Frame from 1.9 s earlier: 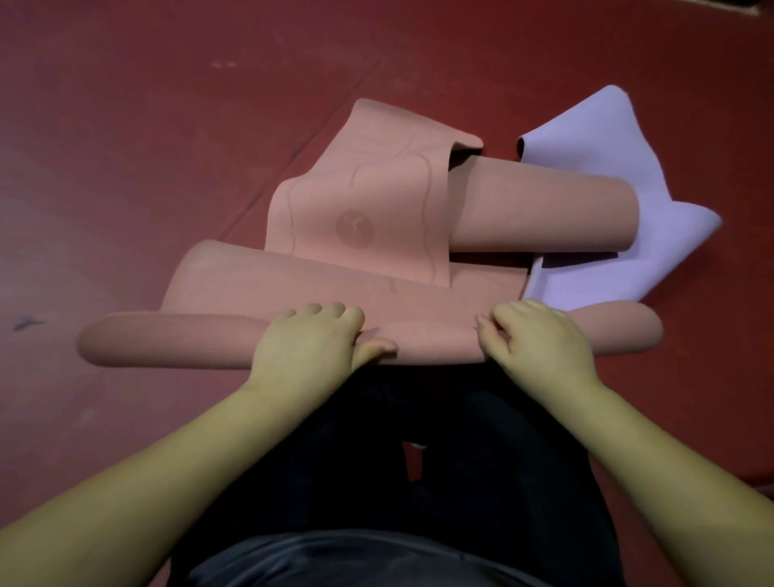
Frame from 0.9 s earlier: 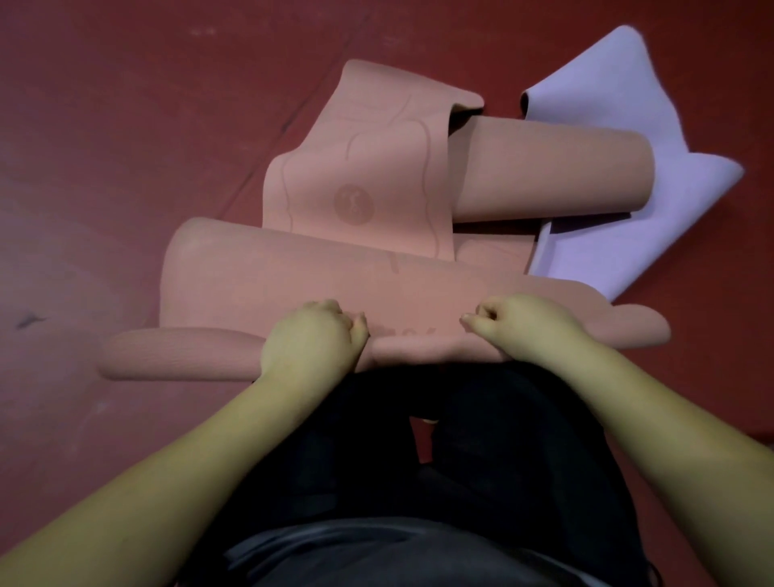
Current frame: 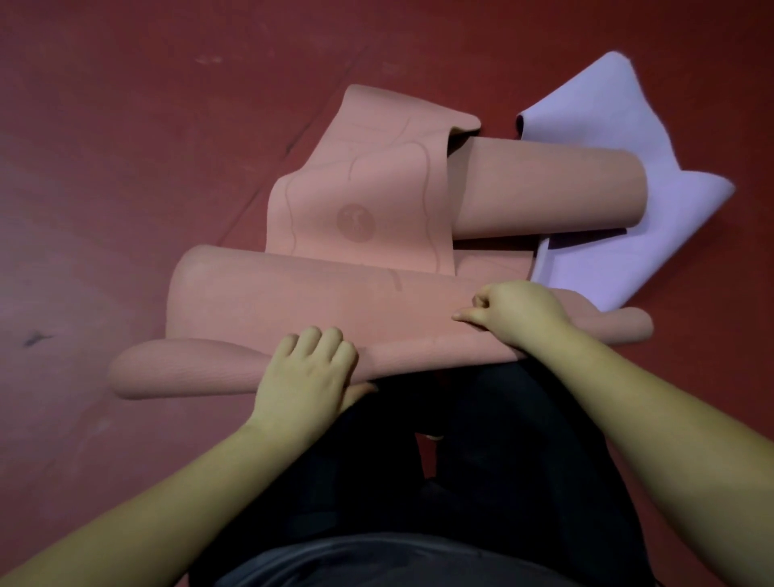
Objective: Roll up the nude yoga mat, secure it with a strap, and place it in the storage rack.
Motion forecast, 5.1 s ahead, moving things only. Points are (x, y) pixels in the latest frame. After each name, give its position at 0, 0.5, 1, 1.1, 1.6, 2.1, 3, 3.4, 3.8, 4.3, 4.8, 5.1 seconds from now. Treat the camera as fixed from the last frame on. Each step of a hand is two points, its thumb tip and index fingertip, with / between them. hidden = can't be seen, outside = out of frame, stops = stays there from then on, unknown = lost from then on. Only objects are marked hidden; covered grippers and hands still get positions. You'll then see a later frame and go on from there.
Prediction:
nude pink yoga mat with printed lines: (385, 315) (388, 306) (382, 302) (381, 304) (384, 303) (378, 306) (382, 309) (380, 309) (382, 301) (375, 292) (379, 286) (387, 298)
left hand: (371, 385)/(333, 364) (372, 350)/(350, 332) (356, 339)/(323, 342) (342, 336)/(315, 348) (341, 295)/(337, 282) (299, 305)/(262, 351) (287, 323)/(277, 336) (306, 352)/(279, 361) (310, 292)/(291, 329) (292, 319)/(279, 313) (299, 263)/(288, 285) (310, 288)/(302, 307)
right hand: (454, 310)/(491, 321) (488, 332)/(510, 337) (484, 294)/(504, 312) (483, 290)/(502, 309) (477, 296)/(497, 302) (470, 300)/(484, 313) (475, 302)/(486, 313) (475, 305)/(493, 317) (499, 289)/(523, 311) (487, 278)/(500, 304) (485, 260)/(502, 271) (485, 288)/(504, 305)

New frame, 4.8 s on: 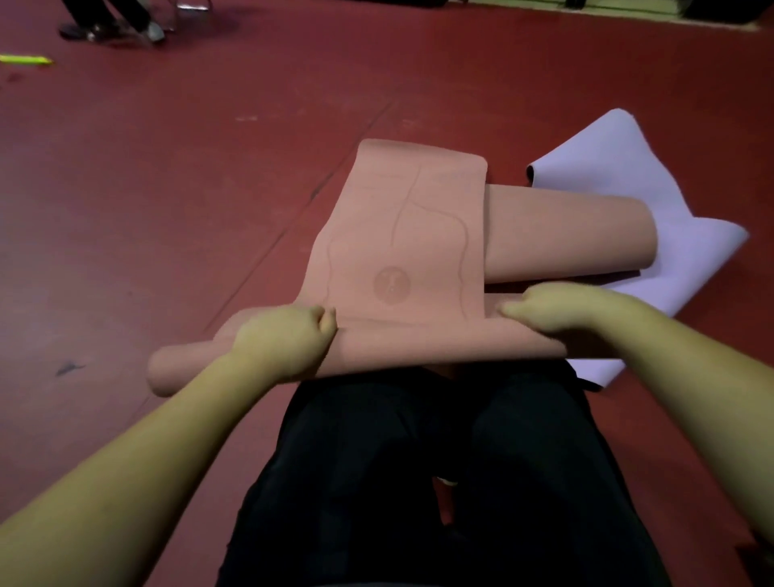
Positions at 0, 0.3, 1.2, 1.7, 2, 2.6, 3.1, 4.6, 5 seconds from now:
nude pink yoga mat with printed lines: (402, 324) (408, 336) (405, 320) (406, 335) (407, 332) (407, 327) (416, 324) (419, 311) (424, 332)
left hand: (329, 302)/(317, 322) (336, 325)/(327, 343) (340, 317)/(320, 349) (323, 338)/(320, 336) (342, 319)/(328, 327) (354, 332)/(329, 350) (373, 287)/(345, 318) (388, 281)/(363, 310) (386, 300)/(367, 321)
right hand: (501, 302)/(518, 312) (502, 329)/(521, 345) (487, 308)/(509, 320) (488, 325)/(505, 337) (488, 342)/(517, 352) (479, 308)/(504, 329) (494, 309)/(511, 311) (493, 293)/(516, 313) (503, 316)/(521, 333)

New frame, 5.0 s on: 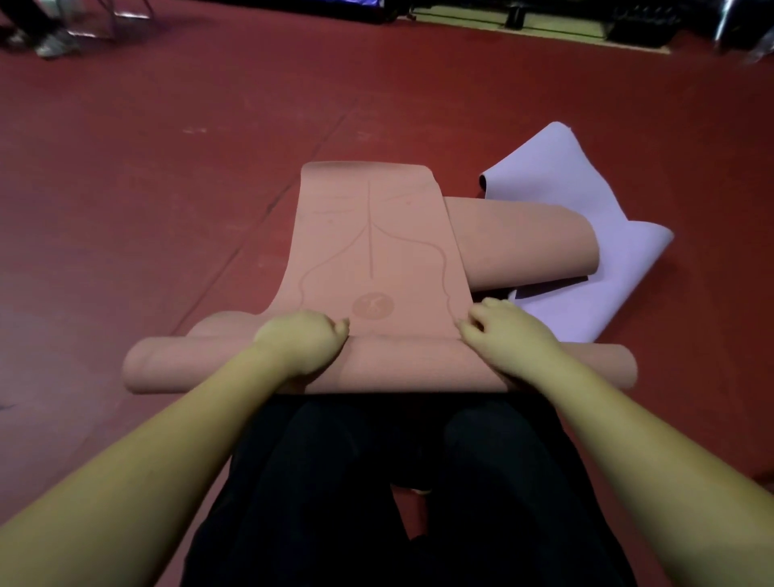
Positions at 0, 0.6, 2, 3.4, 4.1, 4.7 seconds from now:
nude pink yoga mat with printed lines: (382, 344) (379, 339) (386, 331) (392, 344) (385, 338) (386, 323)
left hand: (342, 315)/(325, 336) (339, 305)/(326, 325) (350, 304)/(342, 316) (370, 316)/(350, 329) (365, 314)/(345, 319) (356, 311)/(332, 332)
right hand: (458, 323)/(476, 339) (447, 343)/(477, 356) (456, 332)/(479, 341) (455, 324)/(468, 333) (437, 338)/(469, 349) (431, 299)/(459, 310)

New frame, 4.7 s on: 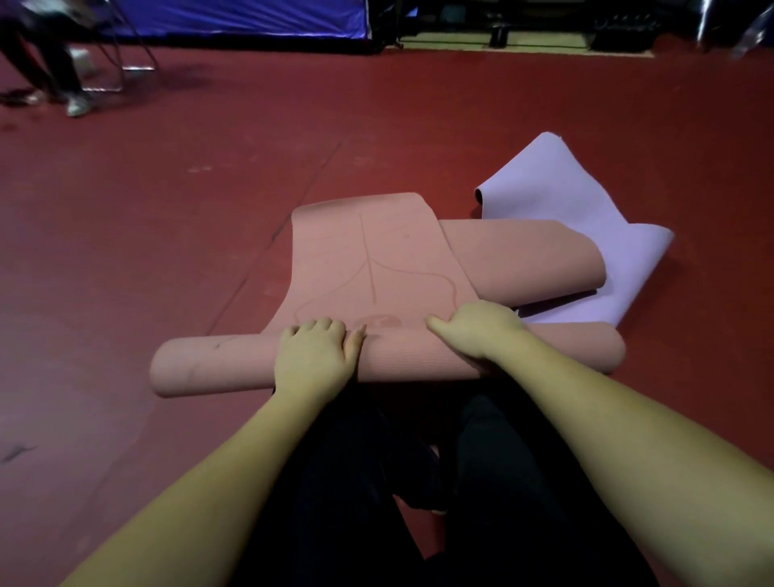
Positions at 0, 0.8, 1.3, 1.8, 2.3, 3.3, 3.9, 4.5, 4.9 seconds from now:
nude pink yoga mat with printed lines: (387, 344) (394, 351) (390, 347) (397, 338) (398, 356) (388, 342) (393, 352) (388, 335) (385, 336)
left hand: (357, 334)/(336, 356) (370, 322)/(350, 326) (353, 301)/(340, 328) (372, 316)/(348, 334) (376, 319)/(350, 340) (361, 332)/(343, 345) (366, 318)/(348, 336) (367, 306)/(353, 312) (370, 296)/(352, 313)
right hand: (429, 318)/(459, 326) (441, 360)/(466, 352) (429, 338)/(458, 343) (433, 309)/(461, 314) (438, 321)/(456, 332) (422, 315)/(450, 320) (432, 315)/(455, 318) (418, 342)/(447, 324) (435, 377)/(422, 307)

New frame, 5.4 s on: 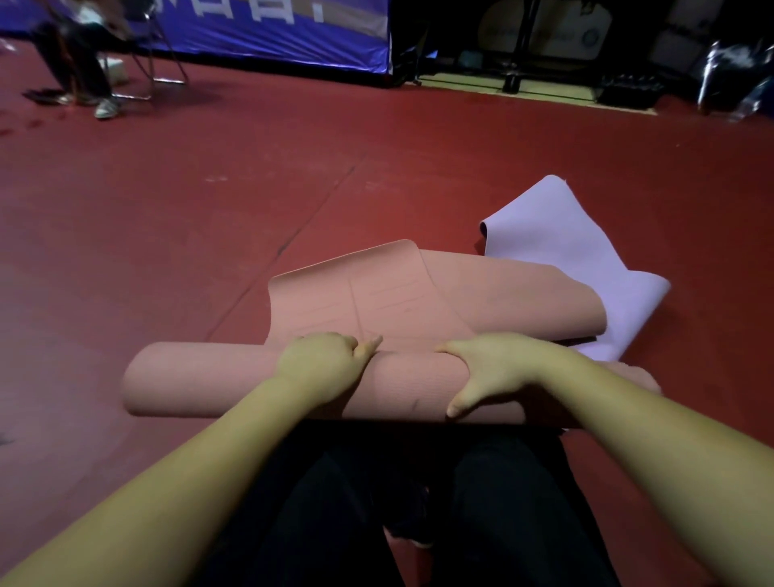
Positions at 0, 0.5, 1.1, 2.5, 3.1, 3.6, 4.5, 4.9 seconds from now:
nude pink yoga mat with printed lines: (393, 375) (388, 365) (385, 354) (383, 367) (382, 355) (393, 356) (394, 372) (390, 357)
left hand: (372, 336)/(350, 355) (366, 332)/(343, 351) (378, 317)/(351, 326) (364, 337)/(343, 359) (374, 314)/(349, 323) (381, 330)/(353, 338) (377, 342)/(353, 357) (392, 311)/(368, 325)
right hand: (449, 410)/(432, 352) (422, 370)/(425, 343) (428, 409)/(426, 331) (429, 366)/(427, 344) (434, 404)/(430, 324) (439, 393)/(431, 324) (432, 370)/(432, 346) (422, 339)/(448, 334)

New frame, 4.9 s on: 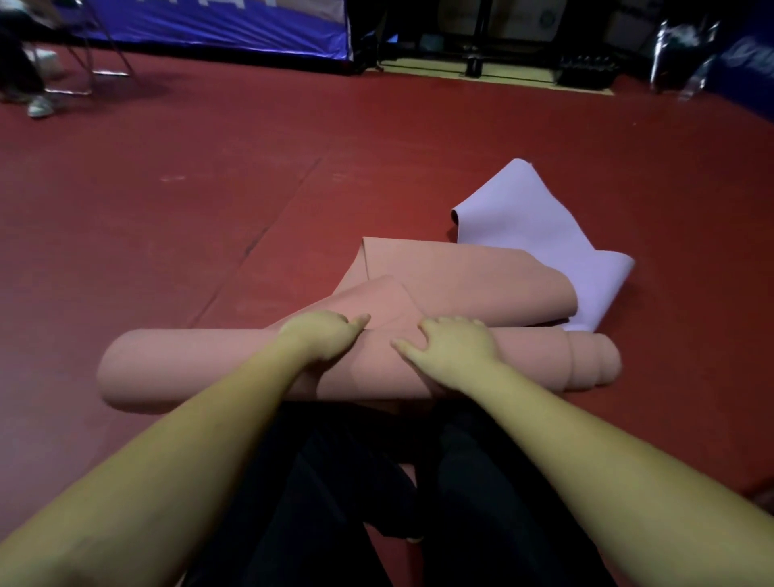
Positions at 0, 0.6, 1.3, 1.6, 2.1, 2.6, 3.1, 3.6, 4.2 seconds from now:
nude pink yoga mat with printed lines: (365, 361) (370, 357) (370, 383) (367, 378) (372, 363) (369, 360) (382, 391) (373, 374) (367, 363)
left hand: (364, 313)/(340, 328) (342, 410)/(350, 330) (349, 436)/(358, 342) (347, 427)/(351, 336) (357, 392)/(363, 322) (333, 428)/(338, 348) (354, 423)/(365, 335) (347, 395)/(366, 330) (352, 401)/(338, 337)
right hand: (397, 340)/(424, 331) (397, 317)/(424, 327) (408, 339)/(415, 347) (395, 333)/(410, 332) (392, 319)/(407, 323) (386, 314)/(411, 324) (403, 336)/(408, 351) (396, 319)/(413, 331) (386, 316)/(411, 327)

